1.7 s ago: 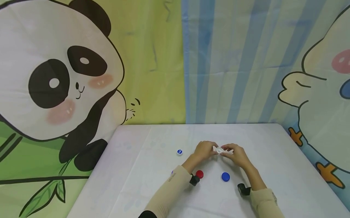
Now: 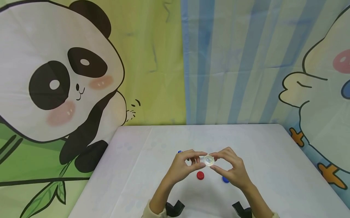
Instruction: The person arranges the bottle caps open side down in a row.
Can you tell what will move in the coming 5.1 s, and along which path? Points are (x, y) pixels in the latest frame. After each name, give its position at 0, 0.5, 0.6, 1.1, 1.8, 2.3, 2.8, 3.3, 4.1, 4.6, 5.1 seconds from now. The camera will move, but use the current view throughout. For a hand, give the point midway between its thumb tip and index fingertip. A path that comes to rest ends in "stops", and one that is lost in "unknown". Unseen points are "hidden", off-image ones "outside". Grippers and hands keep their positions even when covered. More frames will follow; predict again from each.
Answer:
white bottle cap with a QR code: (209, 160) (209, 161) (209, 161) (206, 157) (208, 163) (208, 163) (210, 160) (210, 161) (222, 151) (226, 154) (224, 159)
left hand: (205, 161) (204, 163) (204, 163) (203, 161) (205, 164) (205, 165) (206, 164) (206, 163) (220, 152) (225, 155) (223, 159)
right hand: (211, 163) (210, 163) (210, 163) (210, 160) (209, 163) (208, 164) (211, 162) (210, 163) (223, 152) (227, 156) (225, 160)

